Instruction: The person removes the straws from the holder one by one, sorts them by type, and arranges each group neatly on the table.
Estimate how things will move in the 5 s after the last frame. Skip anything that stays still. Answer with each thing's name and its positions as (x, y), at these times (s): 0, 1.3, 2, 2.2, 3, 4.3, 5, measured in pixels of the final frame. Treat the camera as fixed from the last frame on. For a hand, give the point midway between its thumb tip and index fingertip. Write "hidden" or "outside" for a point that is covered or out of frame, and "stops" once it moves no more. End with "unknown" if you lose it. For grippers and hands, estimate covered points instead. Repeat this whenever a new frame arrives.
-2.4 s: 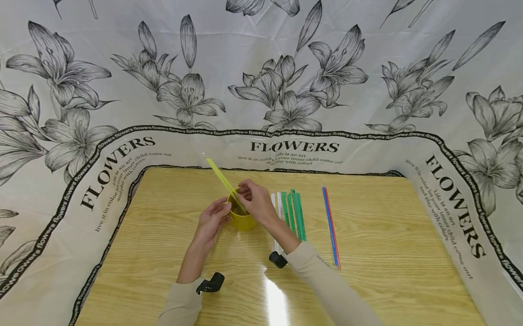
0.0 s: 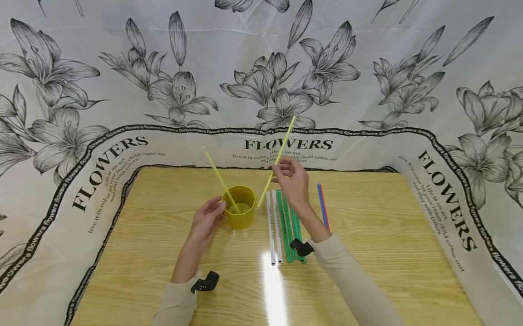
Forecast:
yellow straw: (276, 161) (309, 189) (325, 201) (330, 206) (330, 222) stops
right hand: (283, 164) (316, 189) (331, 200) (336, 204) (338, 218) (319, 189) (286, 178)

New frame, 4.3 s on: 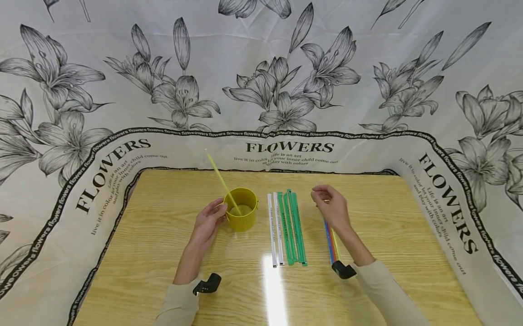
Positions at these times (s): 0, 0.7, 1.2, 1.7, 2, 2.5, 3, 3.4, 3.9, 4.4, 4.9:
yellow straw: (225, 185) (225, 185) (225, 185) (225, 185) (225, 185) (229, 182) (231, 181) (245, 172) (264, 168) (281, 178) (297, 188)
right hand: (320, 192) (287, 181) (265, 183) (246, 190) (237, 194) (238, 194) (242, 190) (252, 179) (271, 169) (287, 178) (305, 188)

